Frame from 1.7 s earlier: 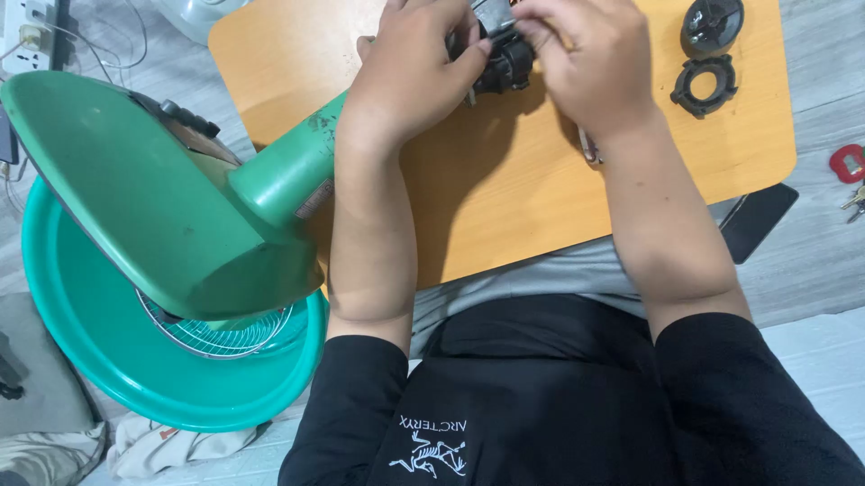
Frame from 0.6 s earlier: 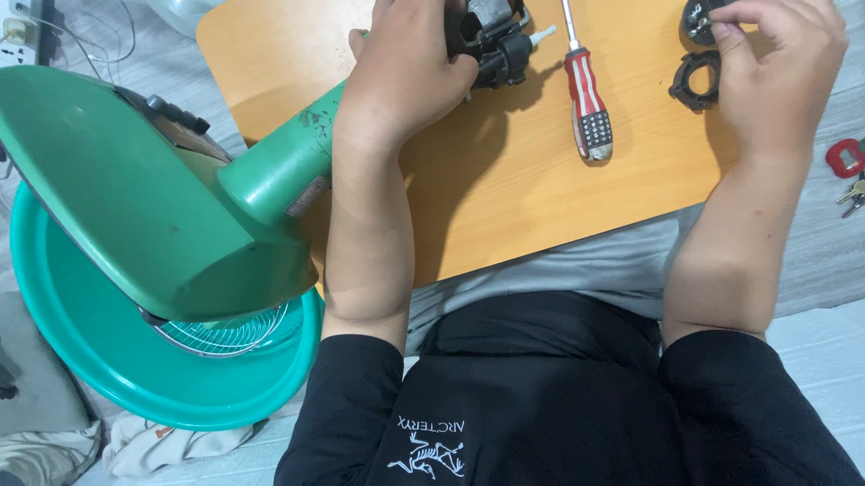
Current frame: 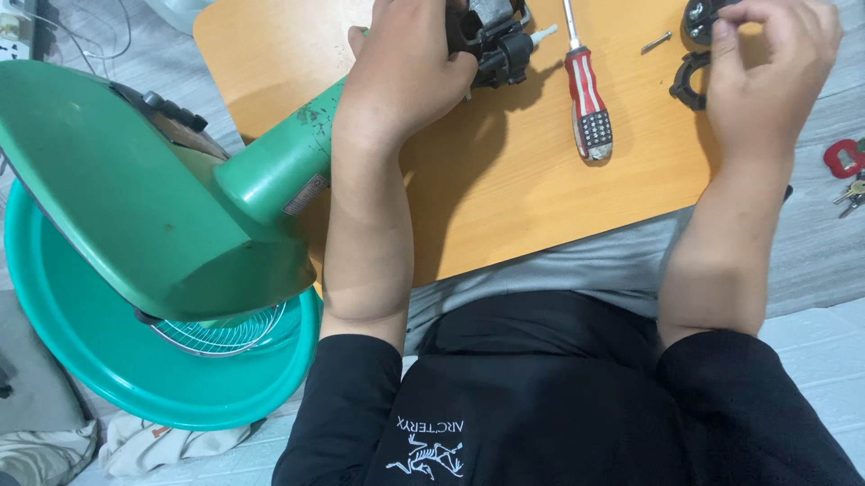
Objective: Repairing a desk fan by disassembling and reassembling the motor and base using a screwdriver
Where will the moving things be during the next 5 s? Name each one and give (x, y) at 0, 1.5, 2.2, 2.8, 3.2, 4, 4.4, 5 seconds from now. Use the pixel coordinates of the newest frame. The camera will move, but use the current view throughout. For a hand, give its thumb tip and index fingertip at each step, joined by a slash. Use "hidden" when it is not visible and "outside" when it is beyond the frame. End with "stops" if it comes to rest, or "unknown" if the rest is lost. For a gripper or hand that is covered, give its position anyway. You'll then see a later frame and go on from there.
green desk fan with exposed motor: (265, 175) (260, 176) (260, 178) (237, 182) (244, 151) (166, 163) (133, 67) (151, 38)
left hand: (452, 61)/(457, 15) (438, 67)/(453, 17) (434, 51)/(451, 11) (402, 19)/outside (380, 104)/(341, 60) (316, 89)/(269, 15) outside outside
right hand: (721, 16)/(724, 22) (727, 34)/(733, 3) (560, 61)/(563, 2) unknown

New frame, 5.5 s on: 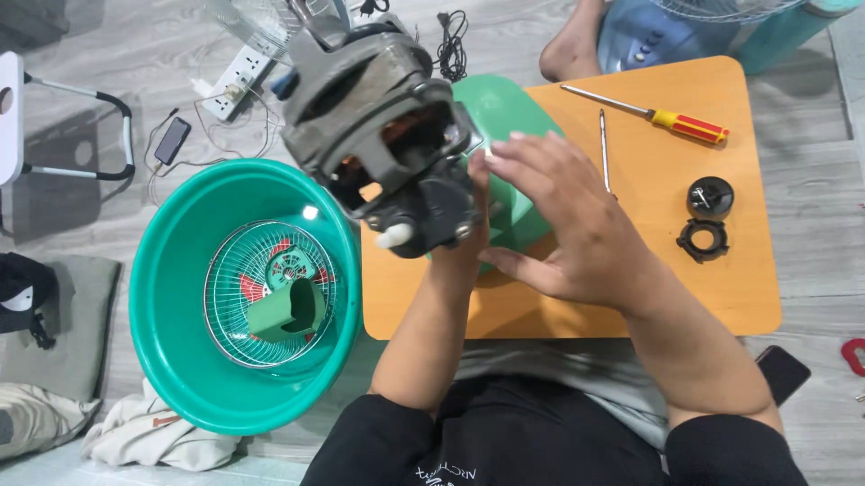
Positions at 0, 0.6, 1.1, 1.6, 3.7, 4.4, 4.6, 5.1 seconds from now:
green desk fan with exposed motor: (439, 175) (437, 155) (439, 157) (410, 186) (414, 174) (417, 188) (396, 164) (294, 118)
red and white flag-pattern screwdriver: (607, 175) (610, 197) (666, 182) (773, 129) hidden (573, 156) (663, 170) (600, 184)
left hand: (457, 156)/(434, 144) (464, 147)/(410, 118) (376, 200)/(306, 174) (445, 248)/(354, 82) unknown
right hand: (483, 255)/(490, 162) (584, 247)/(611, 199) (683, 214)/(726, 202) outside (402, 192)/(418, 145) (521, 190)/(515, 119) (630, 199)/(607, 99) (558, 263)/(545, 106)

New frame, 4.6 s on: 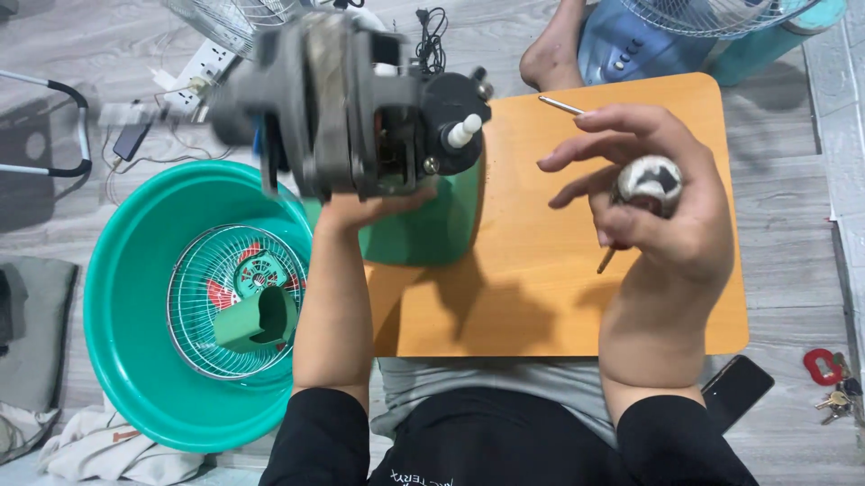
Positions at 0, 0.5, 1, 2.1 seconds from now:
green desk fan with exposed motor: (378, 162) (267, 117) (295, 154) (333, 185)
red and white flag-pattern screwdriver: (641, 196) (577, 206) (537, 212) (536, 240)
left hand: (423, 195)/(403, 128) (340, 99)/(327, 101) (362, 137)/(351, 152) (385, 188)/(385, 191)
right hand: (606, 223)/(590, 120) (532, 281)/(528, 122) (513, 263)/(502, 153) (513, 277)/(510, 195)

